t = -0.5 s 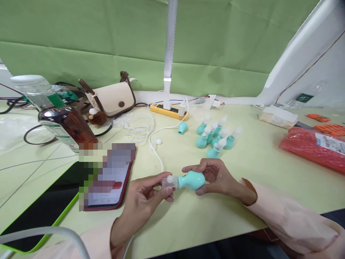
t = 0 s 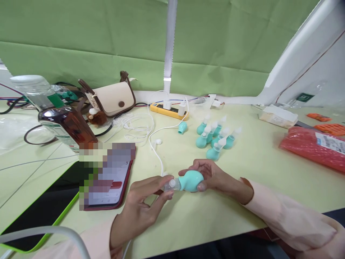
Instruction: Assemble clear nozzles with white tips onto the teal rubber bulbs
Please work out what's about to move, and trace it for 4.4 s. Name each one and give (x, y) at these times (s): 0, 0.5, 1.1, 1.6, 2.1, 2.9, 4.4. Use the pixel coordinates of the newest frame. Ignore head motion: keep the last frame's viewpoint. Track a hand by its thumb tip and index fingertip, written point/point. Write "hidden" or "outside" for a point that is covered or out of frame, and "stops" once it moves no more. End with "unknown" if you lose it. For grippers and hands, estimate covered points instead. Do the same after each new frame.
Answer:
teal rubber bulb: (191, 181) (191, 182) (191, 183) (190, 188) (181, 189) (156, 194) (156, 195)
clear plastic nozzle: (172, 185) (174, 187) (172, 185) (170, 183) (162, 174) (166, 176) (172, 185)
white nozzle tip: (159, 142) (159, 142) (159, 142) (159, 142) (159, 142) (171, 150) (180, 178)
left hand: (170, 194)/(178, 178) (167, 196)/(183, 181) (171, 191)/(175, 178) (175, 186)/(175, 181) (170, 183)/(173, 182) (171, 180)/(172, 176) (173, 196)/(174, 174)
right hand: (199, 191)/(195, 174) (195, 177)/(192, 177) (187, 167)/(186, 188) (186, 204)/(183, 185) (187, 190)/(176, 163) (172, 154)/(167, 144) (180, 186)/(176, 174)

